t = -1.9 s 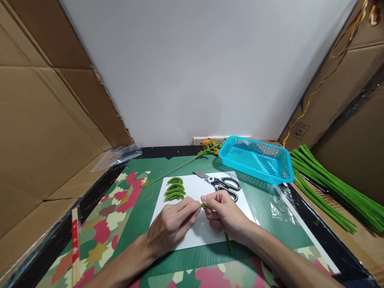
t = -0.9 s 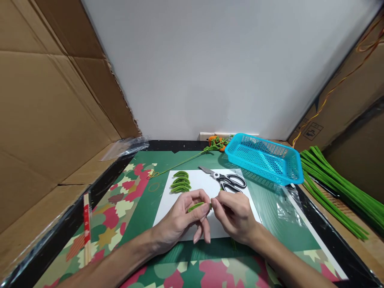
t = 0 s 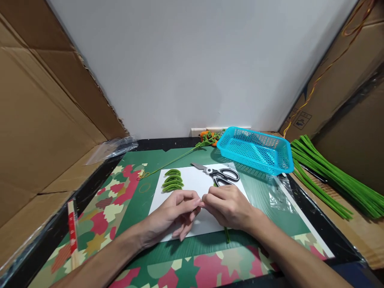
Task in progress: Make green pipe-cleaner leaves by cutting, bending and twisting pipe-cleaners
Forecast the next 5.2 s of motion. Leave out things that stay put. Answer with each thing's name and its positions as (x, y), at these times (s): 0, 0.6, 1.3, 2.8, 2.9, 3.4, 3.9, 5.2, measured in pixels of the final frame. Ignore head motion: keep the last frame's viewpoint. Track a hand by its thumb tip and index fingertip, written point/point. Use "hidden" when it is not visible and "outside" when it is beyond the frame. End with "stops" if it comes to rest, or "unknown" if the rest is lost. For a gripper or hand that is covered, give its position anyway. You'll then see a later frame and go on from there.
folded green pipe-cleaner leaf: (192, 202) (196, 200) (187, 198) (202, 197) (202, 198) (202, 201) (200, 198) (202, 186)
left hand: (203, 198)/(198, 211) (196, 195)/(198, 205) (197, 200)/(198, 199) (208, 206)/(207, 214) (209, 209)/(204, 216) (207, 207)/(199, 222) (205, 205)/(192, 220) (199, 195)/(195, 201)
right hand: (203, 203)/(209, 210) (201, 194)/(205, 206) (195, 189)/(205, 204) (200, 193)/(198, 200) (202, 194)/(197, 202) (206, 194)/(196, 185) (202, 195)/(194, 191) (207, 187)/(205, 182)

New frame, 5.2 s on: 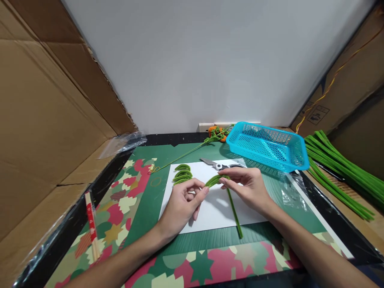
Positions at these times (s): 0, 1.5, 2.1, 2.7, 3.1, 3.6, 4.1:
folded green pipe-cleaner leaf: (214, 180) (184, 192) (187, 191) (187, 192) (183, 189) (178, 190) (179, 194)
left hand: (211, 189)/(207, 195) (171, 195)/(169, 197) (174, 199)/(172, 199) (186, 196)/(186, 191) (183, 192)/(182, 185) (176, 191)/(168, 186) (178, 195)/(171, 187)
right hand: (220, 181)/(217, 176) (232, 171)/(236, 185) (229, 173)/(237, 186) (228, 173)/(235, 186) (203, 191)/(197, 183) (190, 188)/(187, 186) (193, 180)/(190, 180)

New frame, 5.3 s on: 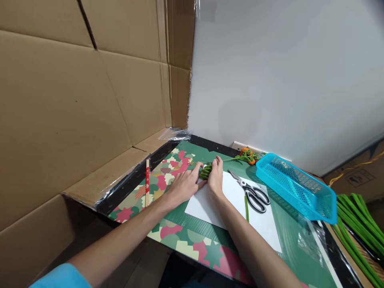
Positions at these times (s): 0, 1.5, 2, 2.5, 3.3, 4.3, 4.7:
folded green pipe-cleaner leaf: (203, 177) (207, 176) (220, 169) stops
cut length of green pipe cleaner: (247, 209) (247, 209) (251, 216) (244, 196) (250, 177) (254, 178) (258, 180)
bunch of green pipe-cleaner leaves: (206, 170) (209, 169) (230, 162) stops
left hand: (203, 179)/(203, 169) (205, 177)/(206, 162) (209, 177)/(214, 176) (231, 190)/(235, 193) (229, 177)/(230, 176) (231, 181)/(234, 177) (232, 184)/(230, 188)
right hand: (216, 160)/(216, 155) (242, 180)/(237, 182) (239, 197)/(239, 197) (243, 202)/(242, 204) (262, 179)/(256, 180) (268, 180)/(263, 177) (271, 180)/(268, 175)

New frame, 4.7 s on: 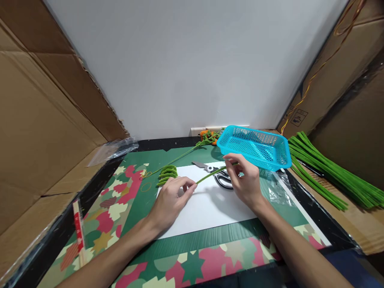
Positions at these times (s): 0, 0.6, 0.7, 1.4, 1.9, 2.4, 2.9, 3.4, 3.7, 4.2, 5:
cut length of green pipe cleaner: (210, 174) (196, 179) (195, 198) (212, 219) stops
black and white scissors: (215, 172) (215, 172) (214, 170) (224, 173) (209, 176) (210, 180) (211, 179) (210, 179) (212, 179) stops
left hand: (194, 186)/(195, 190) (174, 183)/(173, 195) (170, 187)/(171, 200) (194, 183)/(199, 180) (209, 213)/(204, 174) (212, 223)/(208, 178) (210, 225)/(209, 178) (210, 225)/(209, 174) (209, 227)/(209, 175) (213, 235)/(211, 177) (212, 235)/(209, 178)
right hand: (228, 163)/(224, 160) (218, 170)/(215, 160) (215, 176)/(211, 163) (217, 166)/(216, 162) (212, 168)/(213, 164) (214, 170)/(211, 176) (219, 166)/(212, 179) (215, 168)/(217, 182) (217, 169)/(216, 180) (219, 172)/(215, 179) (220, 171)/(215, 180)

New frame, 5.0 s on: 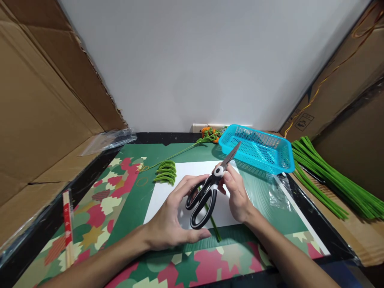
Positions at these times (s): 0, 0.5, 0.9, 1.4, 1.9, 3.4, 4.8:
cut length of green pipe cleaner: (213, 223) (213, 223) (213, 223) (213, 223) (213, 223) (205, 179) (188, 178)
black and white scissors: (212, 181) (209, 181) (211, 181) (210, 182) (210, 179) (219, 168) (228, 177)
left hand: (211, 238)/(211, 177) (205, 232)/(205, 175) (206, 235)/(210, 177) (205, 238)/(210, 177) (208, 228)/(208, 176) (196, 190)/(196, 192) (192, 177)/(197, 168)
right hand: (223, 171)/(216, 180) (217, 173)/(218, 181) (219, 176)/(219, 178) (218, 176)/(216, 174) (219, 170)/(218, 180) (221, 172)/(222, 173) (200, 190)/(196, 169)

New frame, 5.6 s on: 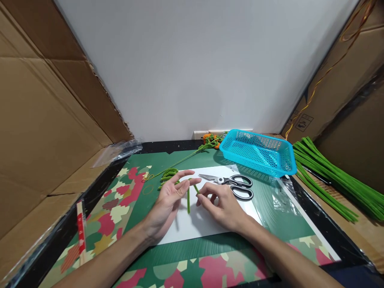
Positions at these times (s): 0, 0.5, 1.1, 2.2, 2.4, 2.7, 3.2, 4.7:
cut length of green pipe cleaner: (190, 188) (192, 205) (191, 210) (197, 199) (196, 202) (194, 208) (196, 209) (193, 203)
left hand: (191, 182)/(192, 173) (196, 189)/(190, 186) (195, 190)/(193, 188) (197, 186)/(204, 184) (195, 188)/(202, 188) (192, 194)/(199, 196) (192, 194)/(202, 197) (192, 190)/(200, 196)
right hand: (198, 197)/(198, 205) (194, 214)/(198, 223) (194, 216)/(198, 224) (193, 213)/(203, 221) (193, 217)/(206, 225) (194, 223)/(207, 232) (194, 225)/(204, 236) (193, 219)/(196, 230)

